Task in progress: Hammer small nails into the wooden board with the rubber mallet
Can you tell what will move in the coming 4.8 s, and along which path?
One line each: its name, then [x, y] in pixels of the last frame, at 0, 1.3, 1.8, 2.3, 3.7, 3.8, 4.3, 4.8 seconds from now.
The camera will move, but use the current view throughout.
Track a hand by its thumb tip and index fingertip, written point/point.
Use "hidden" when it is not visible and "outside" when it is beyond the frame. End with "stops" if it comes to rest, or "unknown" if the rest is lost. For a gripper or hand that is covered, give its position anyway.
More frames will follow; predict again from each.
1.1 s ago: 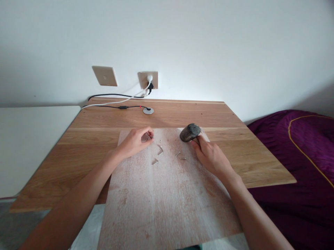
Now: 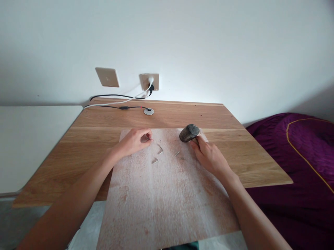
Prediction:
black rubber mallet: [191, 135] [191, 135] [191, 135] [174, 133] [161, 136] [165, 133] [162, 136] [191, 134]
left hand: [149, 140]/[150, 141] [153, 141]/[153, 141] [153, 141]/[156, 136] [152, 140]/[157, 128] stops
right hand: [193, 142]/[192, 142] [193, 143]/[193, 142] [192, 143]/[192, 143] [177, 143]/[178, 145] [166, 143]/[167, 147] [167, 142]/[167, 146] [167, 143]/[168, 145] [193, 141]/[193, 141]

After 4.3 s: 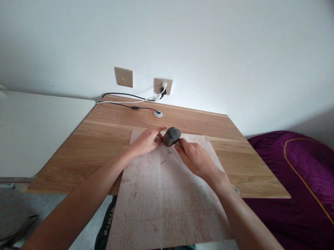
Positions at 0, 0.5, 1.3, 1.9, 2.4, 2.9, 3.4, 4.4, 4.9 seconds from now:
black rubber mallet: [173, 138] [199, 140] [198, 140] [198, 139] [199, 139] [198, 139] [199, 139] [180, 139] [180, 139]
small silver nail: [164, 162] [164, 162] [172, 138] [169, 139] [169, 139] [170, 142] stops
left hand: [161, 141]/[169, 129] [164, 141]/[170, 130] [170, 141]/[175, 142] [168, 141]/[171, 141] [169, 142]/[171, 142] [169, 142]/[170, 143] [168, 142]/[173, 140] [167, 142]/[175, 132] [167, 142]/[175, 133]
right hand: [178, 146]/[178, 148] [200, 147]/[200, 147] [200, 147]/[200, 148] [200, 147]/[200, 147] [200, 147]/[200, 147] [200, 147]/[200, 147] [200, 147]/[200, 146] [184, 147]/[183, 150] [182, 147]/[182, 151]

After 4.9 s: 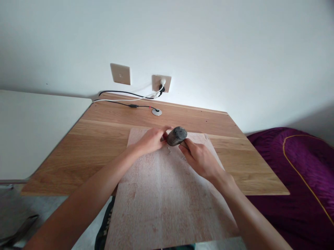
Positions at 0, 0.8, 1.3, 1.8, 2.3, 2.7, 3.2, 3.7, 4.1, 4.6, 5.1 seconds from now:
black rubber mallet: [178, 138] [181, 137] [182, 137] [198, 136] stops
small silver nail: [169, 148] [169, 148] [169, 148] [169, 148] [172, 142] [174, 137] [177, 138] [179, 139] [176, 142] stops
left hand: [166, 140]/[174, 131] [167, 141]/[174, 132] [166, 140]/[174, 132] [168, 141]/[173, 134] [167, 151]/[170, 153] [171, 138]/[177, 139] [175, 138]/[180, 139] [175, 140]/[181, 142] [176, 141]/[179, 145] [175, 140]/[177, 141] [177, 142]/[177, 142]
right hand: [181, 145]/[181, 149] [183, 145]/[184, 149] [185, 145]/[186, 149] [199, 144]/[197, 143] stops

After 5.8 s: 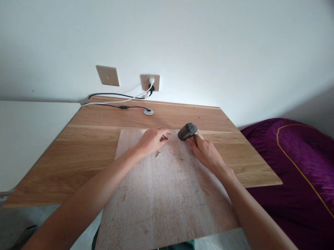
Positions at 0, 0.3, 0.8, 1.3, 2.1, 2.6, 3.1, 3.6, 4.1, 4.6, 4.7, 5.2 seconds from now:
black rubber mallet: [189, 133] [184, 133] [176, 136] [177, 136] [196, 138] [196, 137] [196, 137] [185, 135] [183, 135] [186, 134] [196, 133] [200, 139]
small silver nail: [158, 154] [158, 154] [158, 154] [158, 154] [168, 142] [174, 134] [175, 139] [173, 138] [173, 138] [175, 137] [181, 138] [181, 138]
small silver nail: [176, 155] [176, 155] [176, 155] [176, 155] [176, 155] [176, 155] [176, 155] [176, 155] [176, 155] [176, 155] [176, 155] [179, 144]
left hand: [166, 140]/[171, 135] [166, 141]/[171, 134] [165, 140]/[171, 129] [164, 140]/[171, 130] [155, 157]/[162, 157] [172, 136]/[177, 137] [172, 140]/[175, 141] [170, 139]/[178, 130] [168, 139]/[177, 131] [170, 139]/[179, 132] [171, 139]/[180, 133] [176, 150]/[180, 155]
right hand: [191, 141]/[190, 140] [186, 141]/[185, 143] [180, 143]/[181, 147] [180, 143]/[180, 147] [198, 145]/[196, 144] [198, 144]/[196, 144] [199, 144]/[196, 143] [190, 142]/[188, 145] [188, 142]/[186, 145] [191, 141]/[189, 144] [198, 140]/[195, 143] [202, 147]/[200, 147]

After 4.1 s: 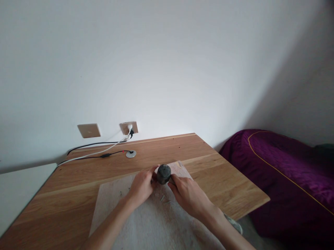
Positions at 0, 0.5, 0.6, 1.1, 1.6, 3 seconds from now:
black rubber mallet: [165, 175] [168, 173] [177, 169] [184, 173] [184, 173] [182, 171]
small silver nail: [163, 198] [163, 198] [163, 198] [164, 184] [166, 173] [166, 176]
left hand: [154, 182]/[161, 170] [155, 181]/[162, 171] [156, 182]/[163, 172] [162, 194]/[168, 199] [165, 176]/[168, 176] [164, 178]/[168, 172]
right hand: [171, 182]/[170, 186] [174, 180]/[174, 183] [180, 177]/[179, 180] [187, 182]/[187, 182] [188, 182]/[188, 182] [185, 178]/[184, 180]

